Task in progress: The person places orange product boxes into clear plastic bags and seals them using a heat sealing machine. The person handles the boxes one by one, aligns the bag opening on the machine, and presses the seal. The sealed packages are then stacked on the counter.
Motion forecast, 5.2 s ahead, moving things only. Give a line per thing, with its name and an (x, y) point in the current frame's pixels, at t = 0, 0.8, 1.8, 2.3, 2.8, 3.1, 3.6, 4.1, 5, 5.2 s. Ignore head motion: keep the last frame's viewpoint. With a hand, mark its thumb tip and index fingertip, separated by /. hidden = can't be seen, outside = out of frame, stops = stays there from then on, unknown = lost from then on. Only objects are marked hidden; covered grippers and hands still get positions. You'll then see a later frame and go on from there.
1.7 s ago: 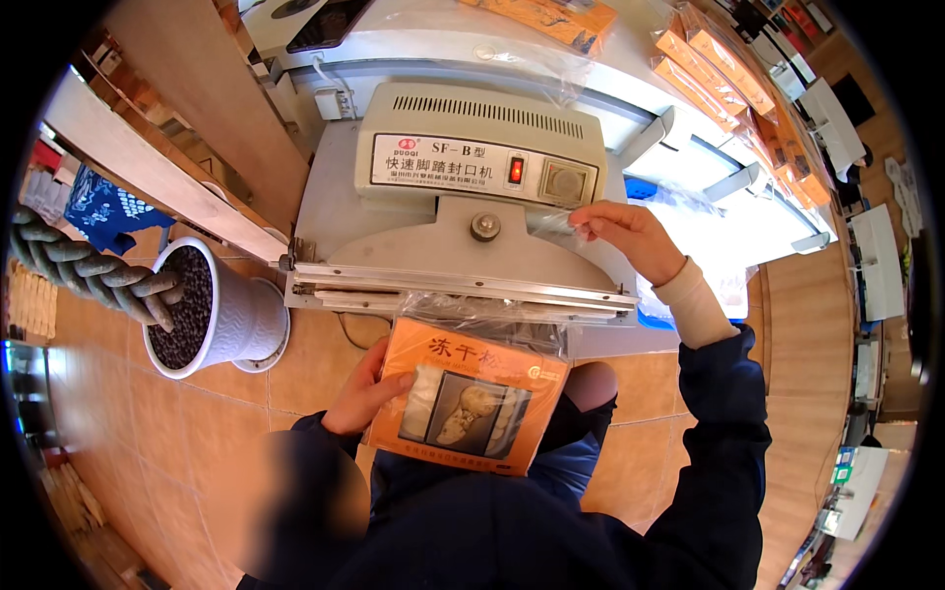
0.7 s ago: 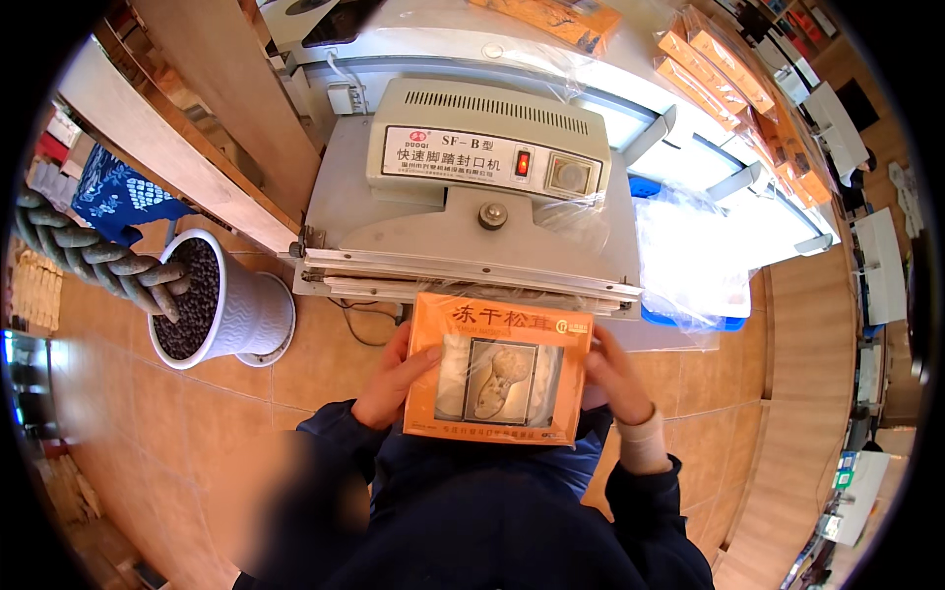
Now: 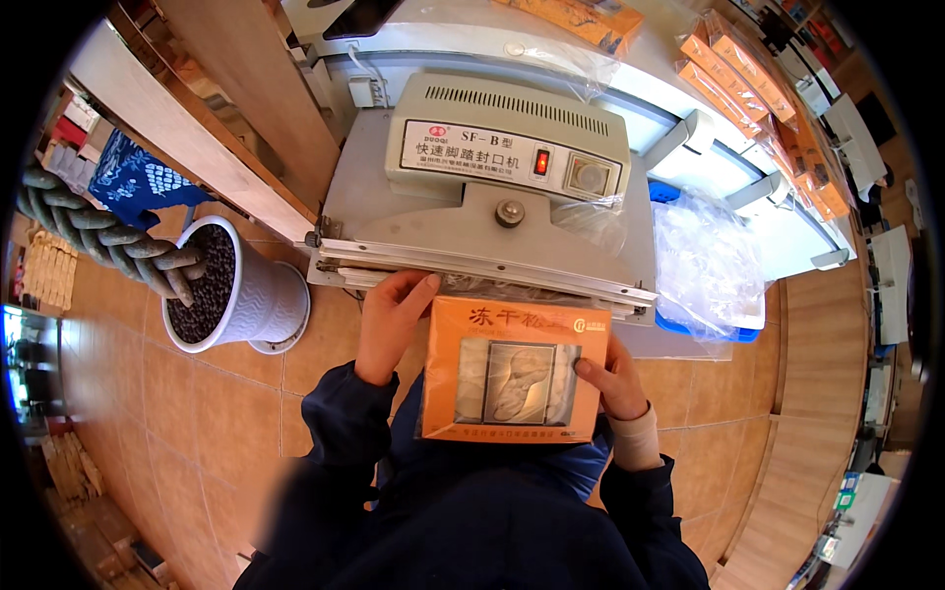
orange mushroom box in clear plastic bag: (514, 372) (504, 389) (491, 390) (489, 389) (488, 384) (497, 394) (491, 373) (487, 360) (491, 366) (493, 369)
left hand: (433, 278)/(438, 281) (434, 280)/(439, 287) (431, 343)/(440, 325) (429, 334)/(441, 321) (428, 331)/(442, 318) (436, 342)/(447, 326) (428, 320)/(440, 306) (427, 309)/(440, 298) (431, 317)/(442, 307) (434, 321)/(443, 313)
right hand: (579, 364)/(577, 324) (600, 307)/(577, 316) (597, 311)/(581, 320) (657, 261)/(649, 263) (604, 237)/(603, 240) (619, 227)/(618, 224) (615, 219)/(614, 217) (610, 213)/(609, 211) (614, 218)/(612, 216) (614, 223)/(612, 220)

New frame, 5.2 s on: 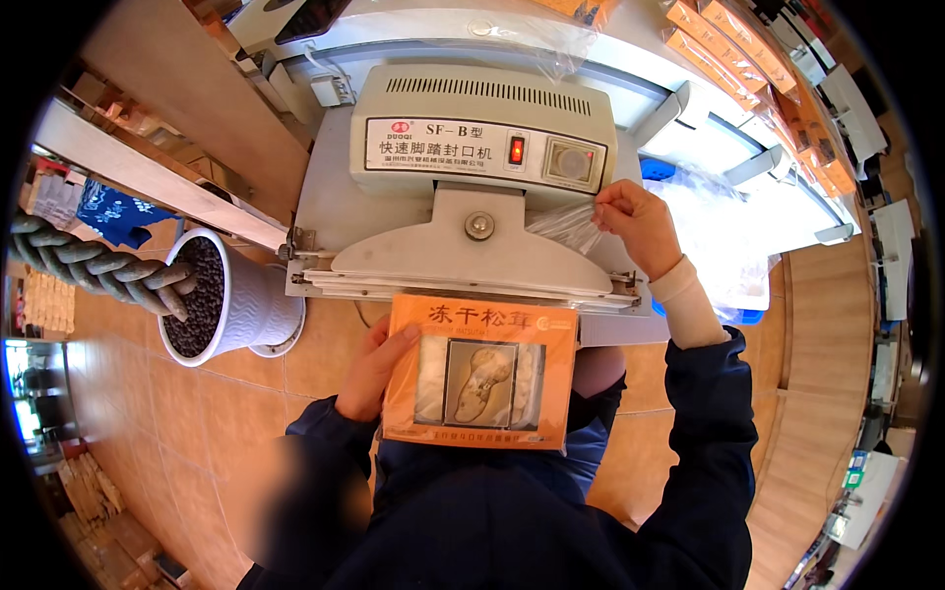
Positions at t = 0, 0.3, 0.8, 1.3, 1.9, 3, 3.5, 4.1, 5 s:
orange mushroom box in clear plastic bag: (480, 373) (480, 375) (481, 374) (477, 373) (476, 373) (469, 365) (471, 365) (476, 370) (473, 434)
left hand: (414, 328)/(426, 316) (413, 336)/(423, 323) (412, 339)/(419, 318) (410, 338)/(418, 316) (406, 340)/(413, 321) (404, 327)/(418, 316) (405, 326)/(417, 315) (409, 330)/(424, 323) (409, 411)/(414, 373)
right hand: (602, 209)/(600, 205) (603, 215)/(601, 211) (604, 220)/(601, 215) (621, 224)/(618, 213) (641, 340)/(634, 330) (617, 377)/(612, 369) (574, 379)/(571, 360) (542, 392)/(538, 368) (669, 279)/(663, 257)

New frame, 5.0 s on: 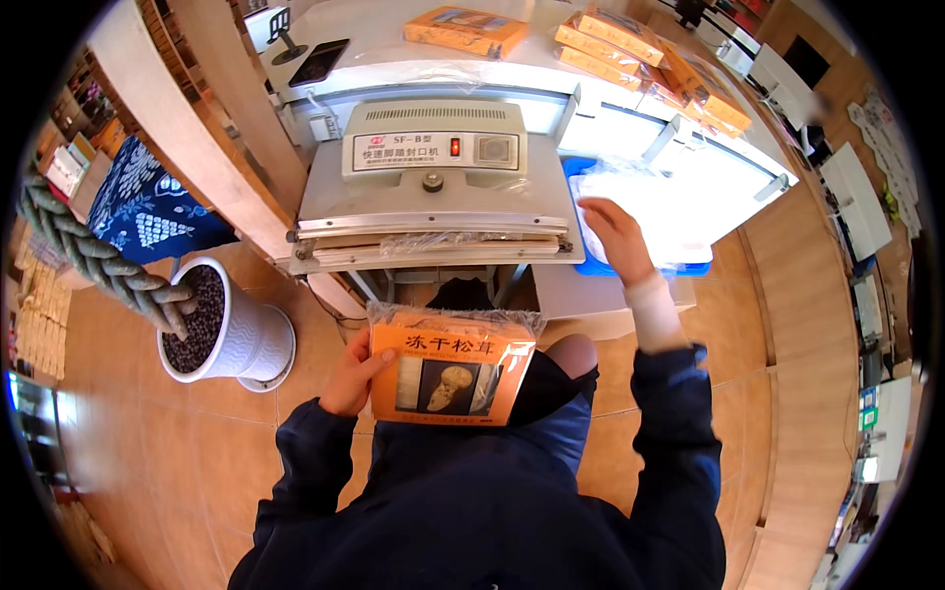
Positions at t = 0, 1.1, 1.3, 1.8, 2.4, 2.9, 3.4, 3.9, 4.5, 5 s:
orange mushroom box in clear plastic bag: (449, 376) (465, 310) (510, 217) (544, 116) (627, 13) (639, 27) stops
orange mushroom box in clear plastic bag: (465, 31) (465, 31) (465, 31) (465, 31) (465, 31) (465, 31) (465, 31) (465, 31) (472, 33) (381, 102)
left hand: (390, 351)/(393, 325) (387, 283)/(399, 258) (422, 188)/(439, 173) (462, 100)/(467, 86) (411, 81)/(413, 75) (432, 56)/(434, 55) outside (412, 95)/(420, 53) (415, 9)/(421, 16) outside
right hand: (585, 216)/(579, 205) (694, 202)/(705, 202) (659, 226)/(644, 181) (620, 158)/(617, 116) (666, 47)/(654, 47) (652, 117)/(639, 116) (566, 292)/(561, 281) (551, 304)/(546, 293) (666, 208)/(678, 188) (670, 187)/(683, 166)

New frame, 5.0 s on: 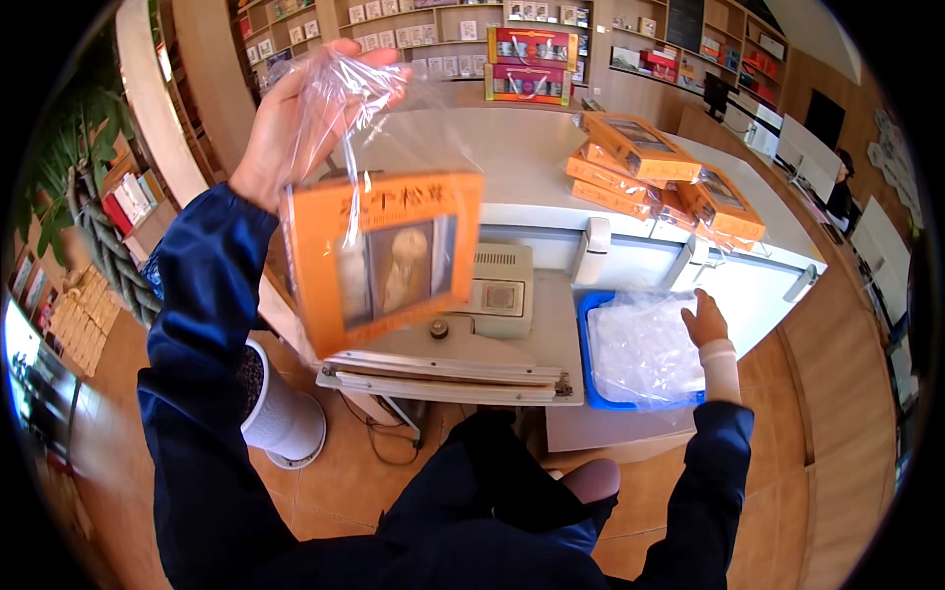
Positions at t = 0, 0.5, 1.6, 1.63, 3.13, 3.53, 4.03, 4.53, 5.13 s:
orange mushroom box in clear plastic bag: (387, 263) (456, 500) (488, 475) (487, 479) (436, 485) (455, 479) (459, 471) (444, 465) (445, 465)
left hand: (319, 56)/(360, 50) (314, 364)/(377, 352) (428, 487)/(436, 453) (426, 483)/(433, 450) (381, 435)/(403, 436) (396, 428)/(411, 419) (382, 376)/(397, 377) (394, 430)/(411, 428) (393, 430)/(407, 427)
right hand: (680, 315)/(694, 290) (527, 457)/(521, 448) (560, 401)/(541, 400) (562, 398)/(543, 395) (538, 386)/(526, 395) (503, 422)/(498, 417) (511, 414)/(503, 412) (556, 385)/(558, 382) (534, 325)/(525, 324)

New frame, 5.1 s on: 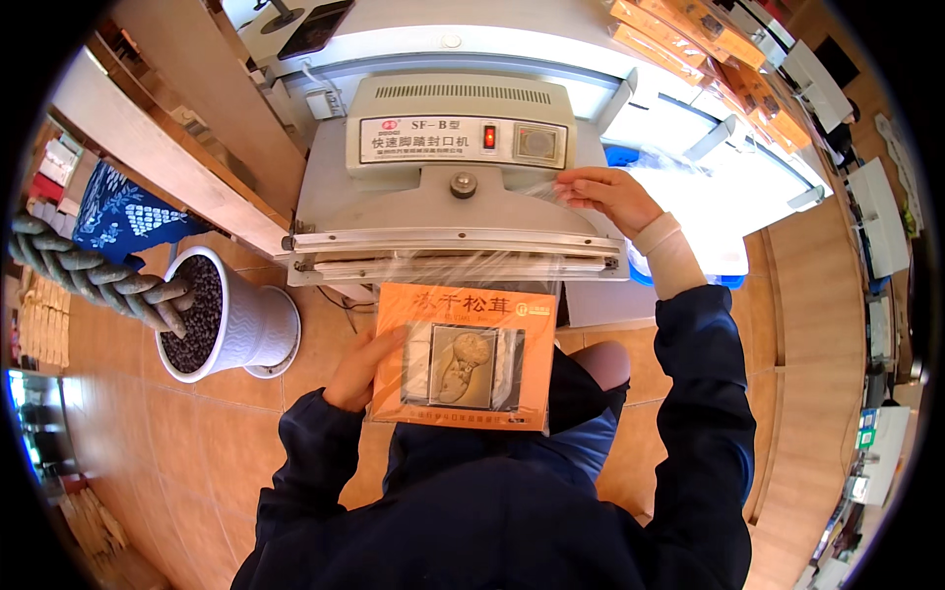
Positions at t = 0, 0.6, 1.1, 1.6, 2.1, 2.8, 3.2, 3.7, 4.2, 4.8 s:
orange mushroom box in clear plastic bag: (462, 358) (479, 351) (481, 345) (486, 350) (473, 337) (459, 336) stops
left hand: (402, 331)/(416, 321) (414, 325)/(431, 319) (399, 307)/(407, 290) (377, 274)/(392, 251) (401, 328)/(417, 316) (389, 327)/(403, 311) (390, 330)/(402, 312) (391, 331)/(402, 317) stops
right hand: (577, 182)/(559, 179) (645, 299)/(663, 268) (549, 347)/(540, 319) (556, 349)/(547, 321) (542, 343)/(532, 316) (561, 264)/(552, 271) (565, 260)/(559, 268) (557, 284)/(542, 290) (533, 315)/(522, 307) (536, 318)/(524, 311)

